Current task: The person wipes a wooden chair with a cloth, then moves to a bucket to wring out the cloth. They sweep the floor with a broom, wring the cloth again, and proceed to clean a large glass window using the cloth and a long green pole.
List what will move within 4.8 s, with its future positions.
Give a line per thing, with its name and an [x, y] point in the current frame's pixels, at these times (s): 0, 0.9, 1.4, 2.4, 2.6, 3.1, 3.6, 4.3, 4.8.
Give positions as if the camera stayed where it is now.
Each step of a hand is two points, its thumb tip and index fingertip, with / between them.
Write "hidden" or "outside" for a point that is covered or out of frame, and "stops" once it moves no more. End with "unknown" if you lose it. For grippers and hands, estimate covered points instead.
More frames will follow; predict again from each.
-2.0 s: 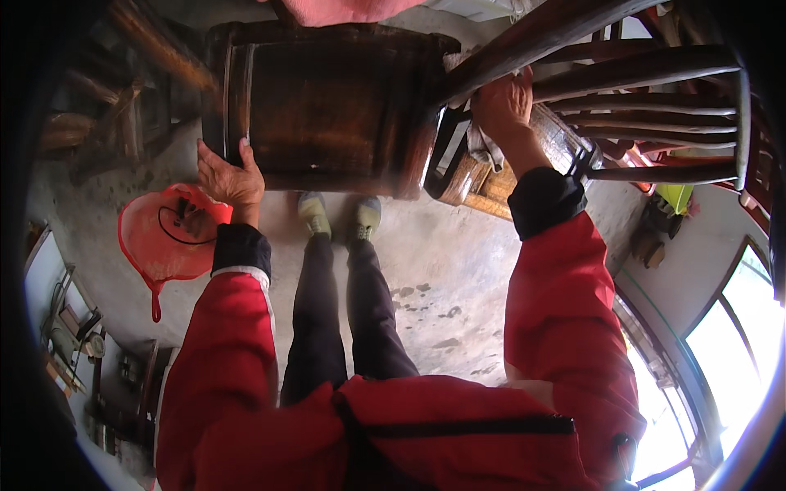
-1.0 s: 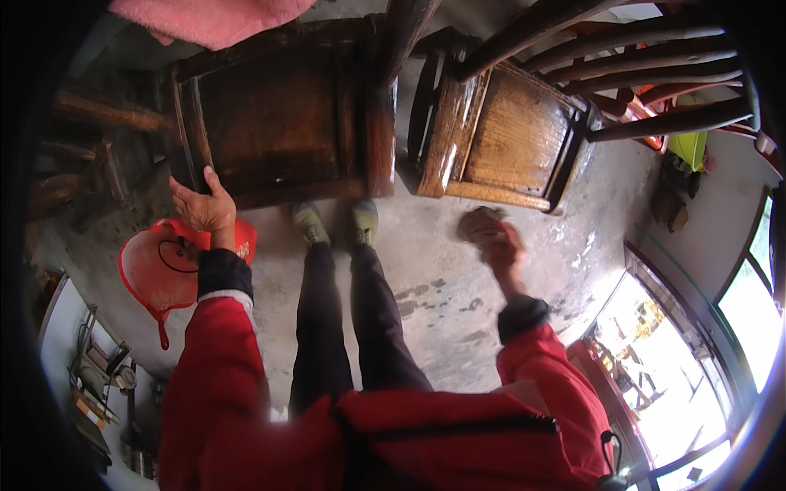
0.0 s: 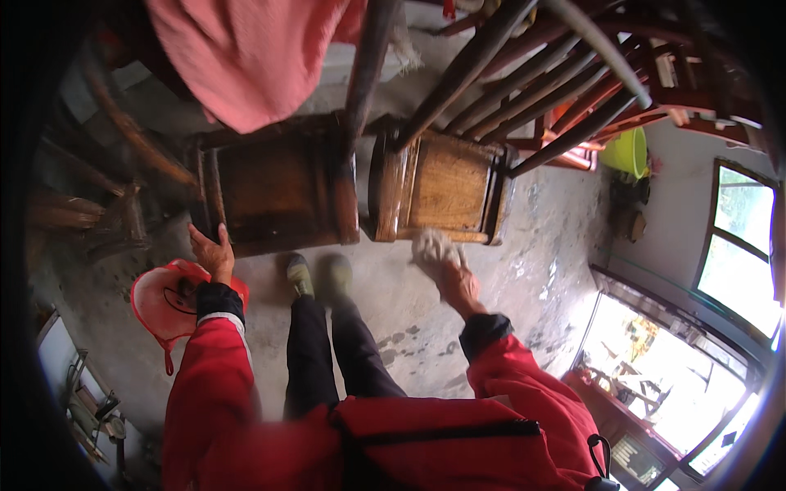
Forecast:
grey-white cleaning cloth: [435, 253] [377, 355] [320, 341] [426, 294] [381, 289] [278, 249] [219, 163] [289, 191] [289, 191]
left hand: [220, 224]/[189, 223] [363, 345]/[386, 328] [239, 430]/[244, 391] [203, 424]/[197, 404] [217, 422]/[217, 415] [192, 366]/[203, 364] [169, 350]/[177, 344] [173, 367]/[173, 363] [175, 371]/[178, 366]
right hand: [439, 276]/[442, 269] [397, 405]/[419, 321] [361, 344]/[347, 296] [482, 278]/[447, 261] [446, 285]/[423, 242] [301, 228]/[320, 187] [219, 164]/[214, 132] [324, 250]/[310, 226] [301, 204]/[296, 171]

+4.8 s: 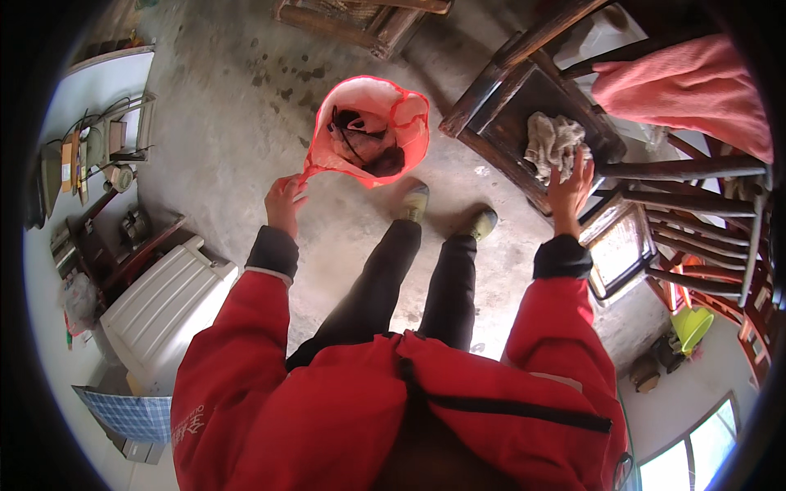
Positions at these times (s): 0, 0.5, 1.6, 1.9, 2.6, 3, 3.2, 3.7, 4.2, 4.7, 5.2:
red tote bag with gold lettering: [370, 131] [367, 129] [557, 420] [631, 455] [646, 372] [639, 327] [637, 310] [639, 308] [636, 307] stops
left hand: [292, 179]/[296, 177] [284, 165]/[292, 161] outside outside [674, 390]/[668, 392] [651, 344]/[648, 350] [648, 325]/[647, 325] [642, 329]/[643, 320] [639, 330]/[637, 317] [596, 324]/[598, 309] [568, 193]/[575, 171]
right hand: [555, 167]/[579, 147] [515, 229]/[532, 207] [500, 407]/[505, 399] [518, 410]/[523, 401] [580, 408]/[584, 401] [628, 393]/[631, 388] [667, 361]/[669, 357] [695, 269]/[698, 261] [671, 338]/[669, 345] [633, 389]/[635, 388] [608, 406]/[606, 407]

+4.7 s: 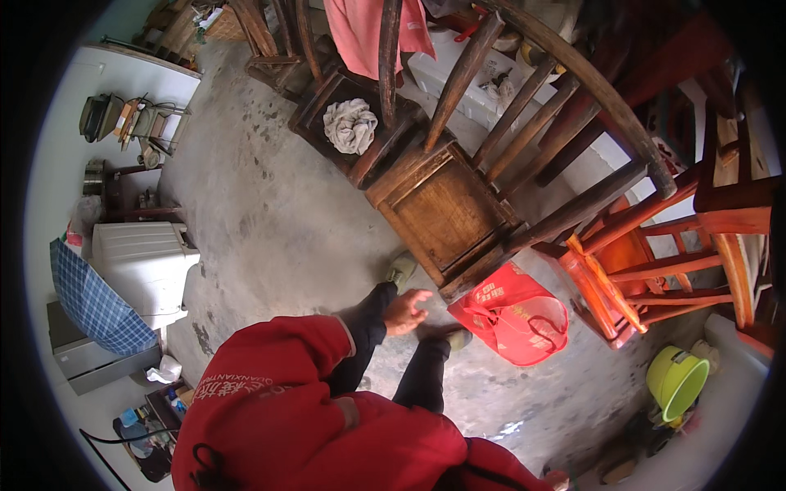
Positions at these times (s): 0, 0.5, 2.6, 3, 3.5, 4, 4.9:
grey-white cleaning cloth: [350, 125] [351, 125] outside outside outside outside [682, 380]
left hand: [426, 312]/[429, 291] [367, 153]/[356, 127] unknown
right hand: [554, 465]/[561, 465] [498, 479]/[498, 480] outside outside outside outside/[675, 485] [666, 392]/[672, 382]

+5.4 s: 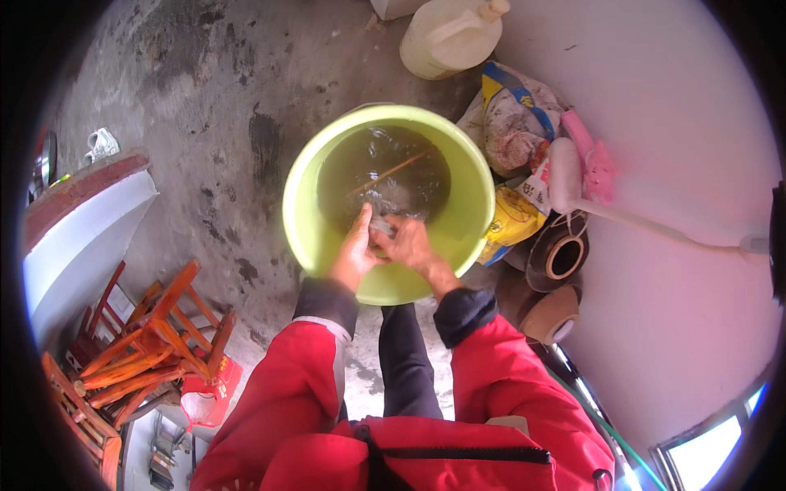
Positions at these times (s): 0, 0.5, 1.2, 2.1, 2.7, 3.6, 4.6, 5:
grey-white cleaning cloth: [382, 230] [370, 251] [363, 232] [378, 201] [365, 241] [388, 229] [397, 245] [402, 227]
left hand: [366, 204]/[378, 215] [359, 220]/[375, 219] [349, 209]/[362, 212] [353, 214]/[343, 222] [352, 226]/[364, 227] [375, 214]/[388, 213] [385, 217]/[400, 217] [394, 210]/[402, 208]
right hand: [372, 235]/[381, 228] [361, 235]/[361, 234] [365, 239]/[371, 244] [392, 217]/[401, 210] [350, 226]/[356, 217] [362, 243]/[369, 213] [360, 272]/[372, 223] [373, 238]/[370, 224]

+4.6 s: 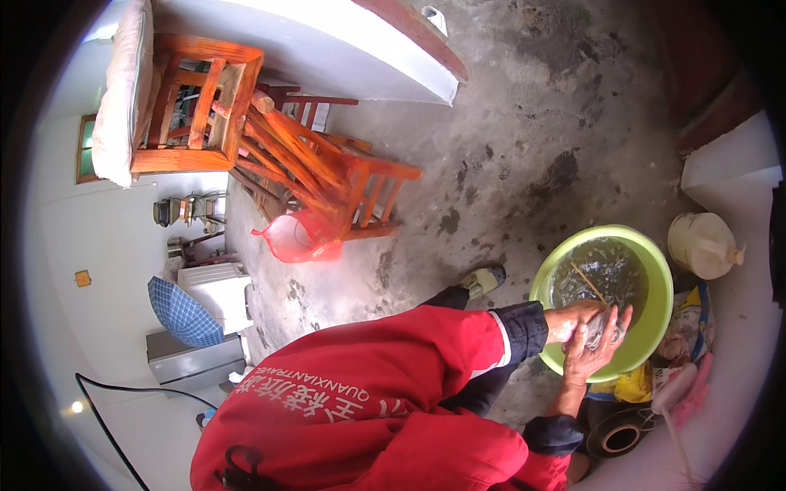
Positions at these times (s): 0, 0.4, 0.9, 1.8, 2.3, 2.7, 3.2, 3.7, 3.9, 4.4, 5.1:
grey-white cleaning cloth: [599, 328] [601, 322] [578, 306] [577, 306] [577, 306] hidden hidden hidden hidden hidden hidden
left hand: [608, 308]/[612, 317] [606, 308]/[607, 313] [577, 289]/[584, 296] [575, 265]/[560, 266] [543, 239]/[544, 223] [554, 354]/[555, 340] [464, 454]/[470, 457] [415, 489]/[414, 483] outside [375, 487]/[378, 484] outside
right hand: [586, 320]/[615, 305] [597, 311]/[600, 303] [580, 300]/[596, 301] [457, 453]/[462, 450] outside [349, 475]/[355, 471] [307, 433]/[309, 429] [306, 460]/[306, 454] [313, 462]/[312, 456] [329, 486]/[331, 484] [308, 488]/[310, 487]

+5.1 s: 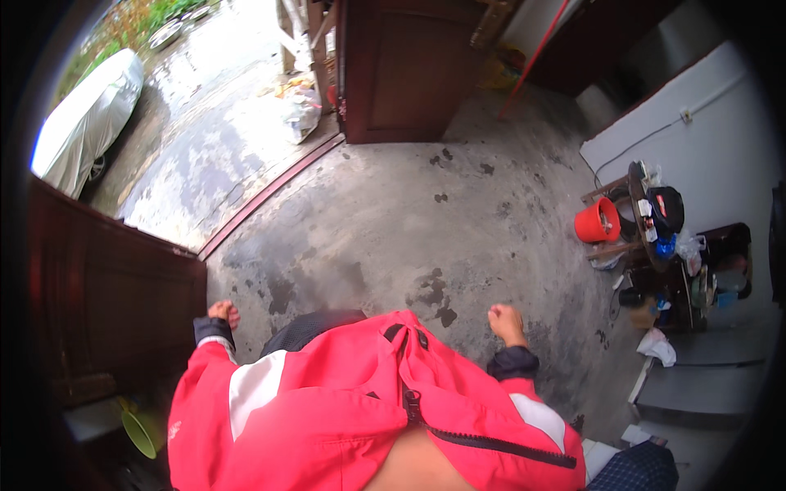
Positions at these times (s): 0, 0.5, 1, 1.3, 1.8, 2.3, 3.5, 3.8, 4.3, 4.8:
left hand: [228, 299]/[229, 301] [369, 223]/[364, 220] [403, 194]/[399, 198] [420, 147]/[415, 152] [508, 172]/[503, 176] [558, 187]/[555, 191] [564, 178]/[562, 180] [565, 208]/[562, 210] [555, 271]/[553, 274] [514, 373]/[513, 373]
right hand: [488, 308]/[489, 305] [550, 275]/[548, 273] [546, 157]/[543, 156] [549, 114]/[545, 112] [534, 82]/[531, 82] [480, 39]/[477, 38] [483, 45]/[477, 42] [505, 111]/[499, 110] [468, 173]/[460, 173] [390, 252]/[380, 251]

